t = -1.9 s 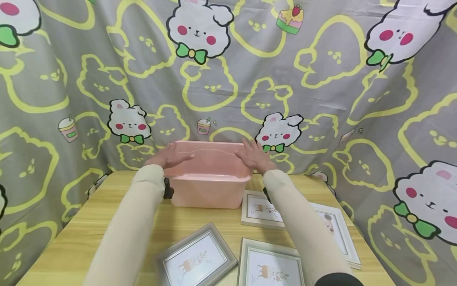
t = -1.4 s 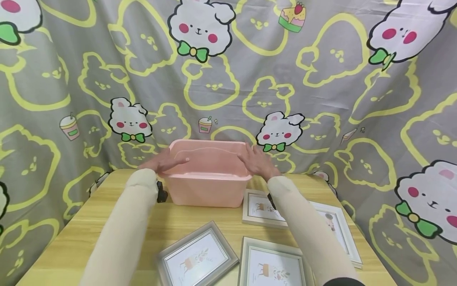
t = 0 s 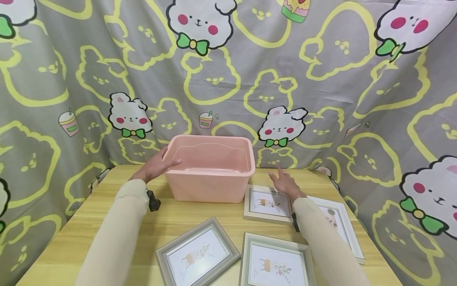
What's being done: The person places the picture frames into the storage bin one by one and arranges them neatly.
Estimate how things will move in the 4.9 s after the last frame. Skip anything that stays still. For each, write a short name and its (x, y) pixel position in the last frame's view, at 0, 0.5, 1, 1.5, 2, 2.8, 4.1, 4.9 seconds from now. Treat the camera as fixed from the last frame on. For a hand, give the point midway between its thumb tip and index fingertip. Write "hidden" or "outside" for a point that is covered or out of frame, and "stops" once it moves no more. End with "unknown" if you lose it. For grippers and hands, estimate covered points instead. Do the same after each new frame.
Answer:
left hand: (175, 152) (172, 155) (169, 158) (168, 161) (167, 162) (166, 162) (164, 164) (163, 166)
right hand: (276, 170) (280, 184) (281, 190) (288, 194) (288, 194) (294, 196) (292, 201) (295, 197)

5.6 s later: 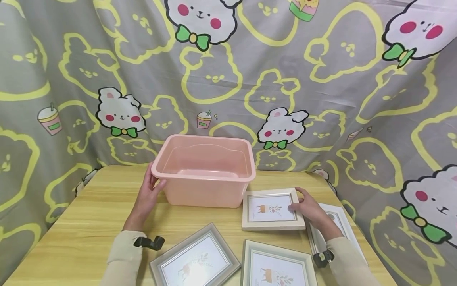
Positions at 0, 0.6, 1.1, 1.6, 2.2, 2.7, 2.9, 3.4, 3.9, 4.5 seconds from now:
cream picture frame with deer print: (272, 209) (272, 204) (272, 201) (275, 200) (280, 187) (283, 172) (282, 167) (283, 158) (283, 150) (276, 142)
right hand: (293, 199) (294, 188) (290, 181) (287, 175) (287, 160) (289, 144) (290, 139) (292, 128) (293, 120) (289, 113)

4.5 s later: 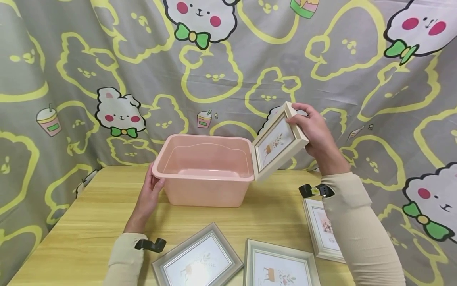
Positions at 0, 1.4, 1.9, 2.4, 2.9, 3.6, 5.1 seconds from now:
cream picture frame with deer print: (278, 141) (259, 145) (257, 148) (252, 152) (248, 156) (245, 160) (244, 163)
right hand: (290, 112) (271, 120) (267, 123) (259, 129) (252, 136) (249, 142) (247, 148)

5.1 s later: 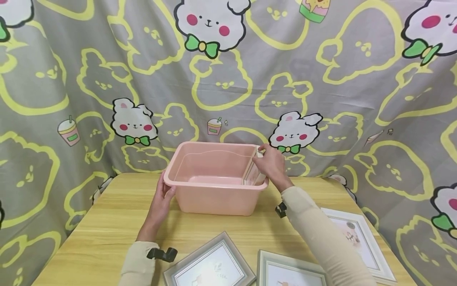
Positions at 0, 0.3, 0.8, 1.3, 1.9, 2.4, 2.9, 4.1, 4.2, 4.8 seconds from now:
right hand: (257, 154) (257, 155) (257, 158) (256, 161) (252, 167) (258, 171) (268, 172) (291, 184) (293, 185) (305, 193)

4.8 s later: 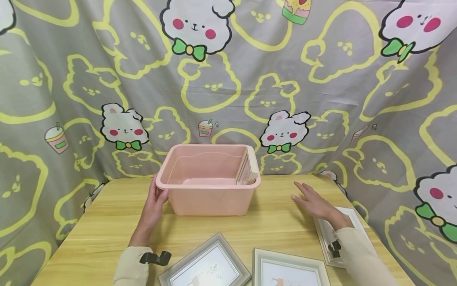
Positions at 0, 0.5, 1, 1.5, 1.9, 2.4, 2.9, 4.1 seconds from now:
right hand: (296, 190) (303, 198) (310, 205) (316, 210) (319, 209) (319, 209) (319, 209) (324, 199)

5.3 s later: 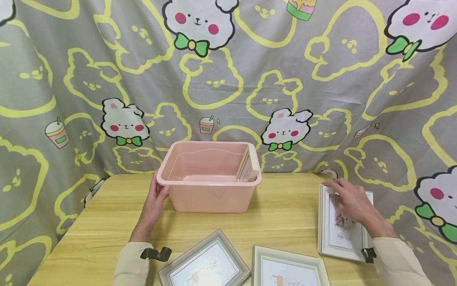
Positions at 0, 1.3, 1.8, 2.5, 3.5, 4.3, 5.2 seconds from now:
white picture frame with floral print: (346, 222) (344, 216) (346, 212) (346, 214) (341, 216) (339, 214) (337, 215)
right hand: (331, 191) (333, 187) (335, 187) (341, 192) (340, 196) (337, 192) (335, 185)

